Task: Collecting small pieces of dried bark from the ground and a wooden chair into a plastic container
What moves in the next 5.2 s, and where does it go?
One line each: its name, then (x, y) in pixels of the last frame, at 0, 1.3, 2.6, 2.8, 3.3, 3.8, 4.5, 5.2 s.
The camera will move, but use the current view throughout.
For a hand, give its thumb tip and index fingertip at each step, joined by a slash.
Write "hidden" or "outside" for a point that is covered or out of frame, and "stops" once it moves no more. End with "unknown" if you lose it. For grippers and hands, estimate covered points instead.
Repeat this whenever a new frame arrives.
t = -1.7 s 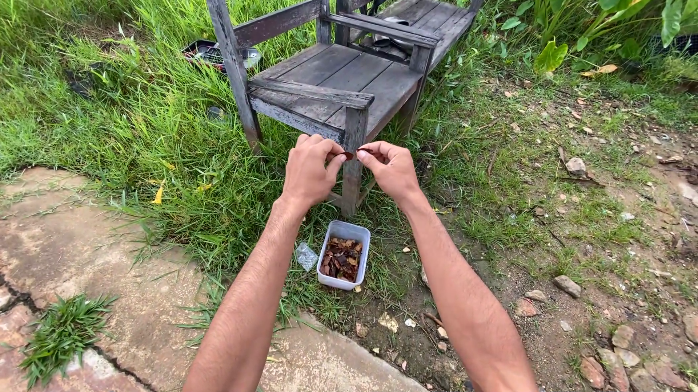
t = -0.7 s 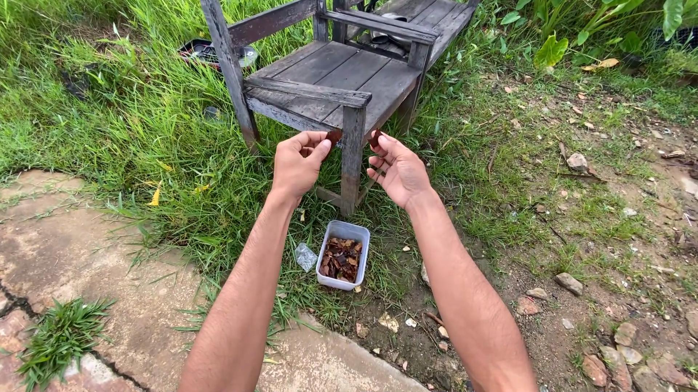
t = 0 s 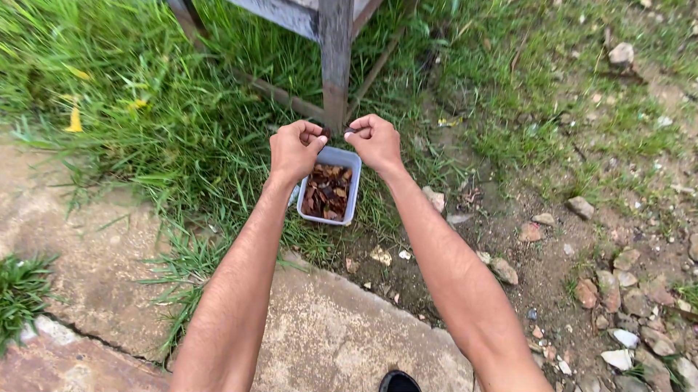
thin dark brown bark piece: hidden (341, 99) (367, 51) (382, 36) (371, 40) (350, 61) (369, 64) hidden
left hand: (320, 140)/(320, 132) (328, 104)/(334, 90) (302, 44)/(285, 11) (282, 26)/(260, 4) (336, 59)/(326, 33) (341, 73)/(344, 62) (324, 73)/(324, 63) (320, 172)/(322, 168)
right hand: (349, 136)/(350, 127) (344, 108)/(342, 95) (378, 52)/(377, 41) (390, 44)/(391, 35) (370, 51)/(375, 42) (353, 65)/(355, 51) (373, 66)/(370, 59) (342, 159)/(342, 153)

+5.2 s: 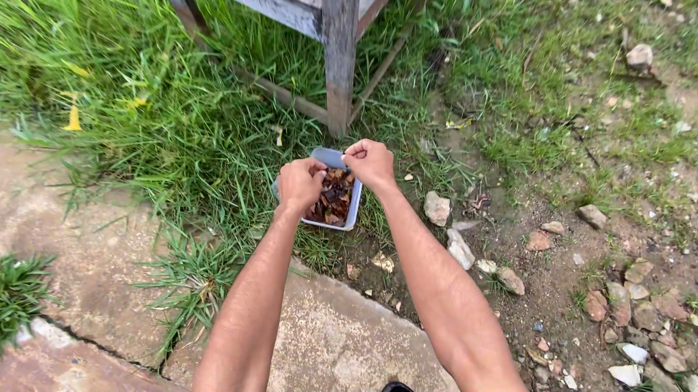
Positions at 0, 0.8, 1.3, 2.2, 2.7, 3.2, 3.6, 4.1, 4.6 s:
small dark red bark piece: hidden (341, 170) (335, 155) (340, 107) (334, 100) (325, 97) (326, 97) (346, 102) (344, 128)
left hand: (323, 173)/(325, 168) (337, 184)/(341, 165) (332, 158)/(333, 137) (326, 106)/(328, 73) (322, 115)/(324, 101) (313, 111)/(310, 106) (314, 108)/(312, 107) (301, 97)/(298, 93) (296, 121)/(299, 116)
right hand: (346, 160)/(346, 153) (351, 166)/(346, 158) (342, 149)/(340, 141) (348, 105)/(347, 94) (337, 112)/(338, 103) (334, 102)/(336, 90) (334, 100)/(334, 88) (355, 100)/(353, 92) (349, 128)/(350, 121)

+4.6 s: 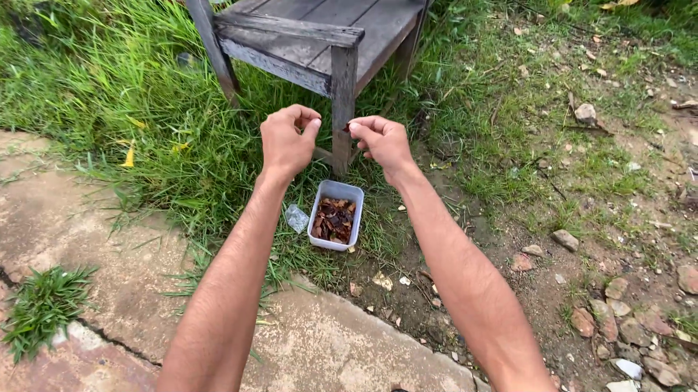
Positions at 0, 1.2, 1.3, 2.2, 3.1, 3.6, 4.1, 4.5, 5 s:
translucent plastic container: (336, 216) (336, 216) (336, 216) (338, 220) (292, 228) (299, 224) (307, 214) stops
left hand: (318, 122)/(320, 118) (335, 218)/(335, 217) (336, 220)/(336, 218) (318, 232)/(311, 227) (260, 246)/(261, 241) (219, 256)/(216, 255) (199, 258)/(199, 256) (184, 235)/(189, 231) (195, 230)/(196, 233)
right hand: (350, 126)/(350, 123) (342, 210)/(340, 210) (341, 213)/(340, 211) (349, 230)/(355, 224) (307, 232)/(309, 224) (264, 224)/(266, 217) (224, 228)/(223, 227) (222, 222)/(217, 217) (225, 214)/(220, 207)

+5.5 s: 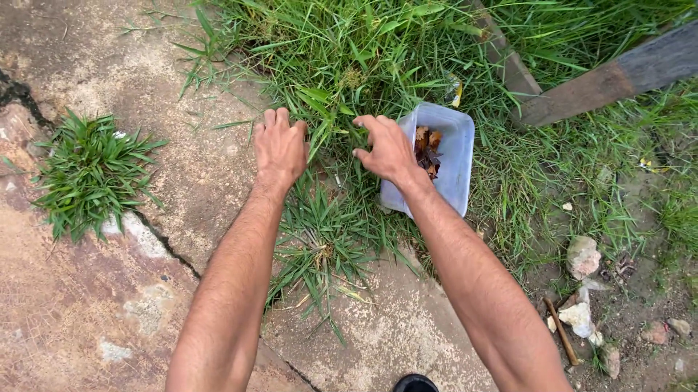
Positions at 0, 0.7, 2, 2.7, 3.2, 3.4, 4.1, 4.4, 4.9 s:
translucent plastic container: (432, 161) (454, 158) (441, 185) (433, 175) (428, 162) stops
left hand: (302, 146)/(298, 137) (338, 176)/(341, 162) (388, 161)/(392, 138) (325, 97)/(336, 82) (329, 77)/(343, 80) (342, 79)/(356, 84) (343, 68)/(355, 75) (348, 65)/(364, 71) (360, 50)/(387, 44)
right hand: (357, 156)/(356, 125) (417, 164)/(421, 158) (469, 171)/(467, 160) (391, 138)/(393, 133) (366, 122)/(366, 114) (366, 110)/(363, 108) (372, 105)/(374, 102) (371, 105)/(373, 107) (397, 77)/(398, 87)

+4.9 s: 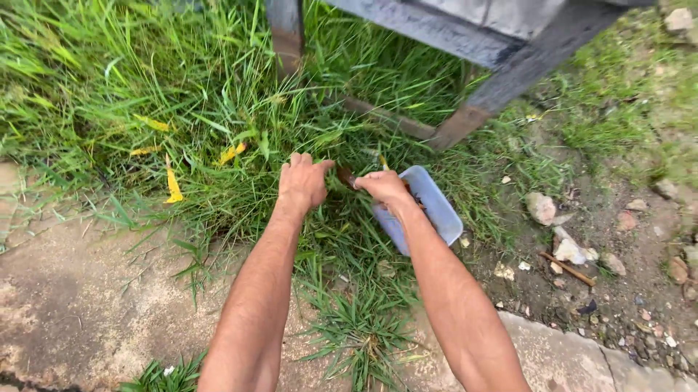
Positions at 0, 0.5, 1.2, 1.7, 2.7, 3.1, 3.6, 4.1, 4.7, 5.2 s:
long reddish-brown bark strip: (346, 176) (520, 90) (597, 129) (556, 149) (490, 180) (484, 186) (505, 205) (499, 160) (475, 185) (462, 185)
small brown bark fragment: hidden hidden hidden hidden hidden hidden hidden hidden (428, 168) (432, 185)
left hand: (317, 182)/(333, 164) (462, 81)/(450, 84) (603, 134)/(595, 123) (553, 155)/(552, 139) (483, 182)/(478, 178) (478, 193)/(474, 190) (495, 187)/(498, 182) (453, 155)/(449, 147) (425, 179)/(436, 169) (431, 191)/(431, 185)
right hand: (355, 182)/(361, 187) (530, 120)/(539, 109) (653, 178)/(652, 177) (588, 168)/(585, 149) (498, 194)/(495, 187) (490, 196)/(485, 191) (501, 184)/(492, 179) (525, 168)/(514, 164) (495, 188)/(494, 177) (474, 188)/(475, 178)

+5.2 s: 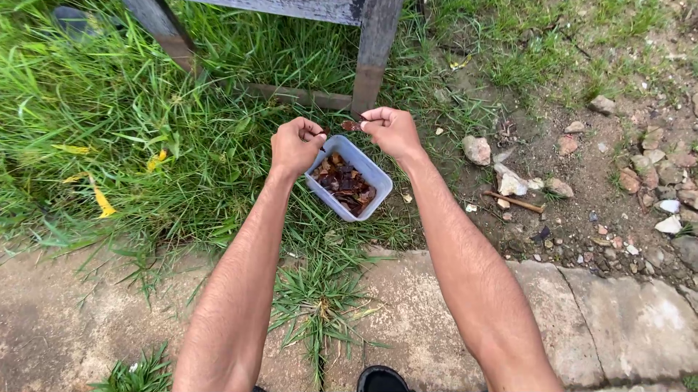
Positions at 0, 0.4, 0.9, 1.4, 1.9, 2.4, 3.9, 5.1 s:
translucent plastic container: (348, 179) (348, 179) (342, 184) (316, 197) (321, 206) stops
long reddish-brown bark strip: (352, 126) (359, 131) (356, 136) (334, 142) (317, 149) (312, 136) (295, 128) (297, 104)
left hand: (322, 138)/(321, 133) (335, 171)/(335, 164) (309, 205)/(321, 200) (292, 224)/(295, 216) (294, 181)/(289, 169) (306, 153)/(294, 115) (290, 135)/(286, 135) (286, 113)/(285, 111)
right hand: (363, 127)/(363, 117) (369, 134)/(369, 125) (367, 139)/(365, 130) (344, 143)/(343, 134) (330, 153)/(327, 139) (332, 145)/(328, 134) (303, 136)/(299, 127) (297, 110)/(299, 104)

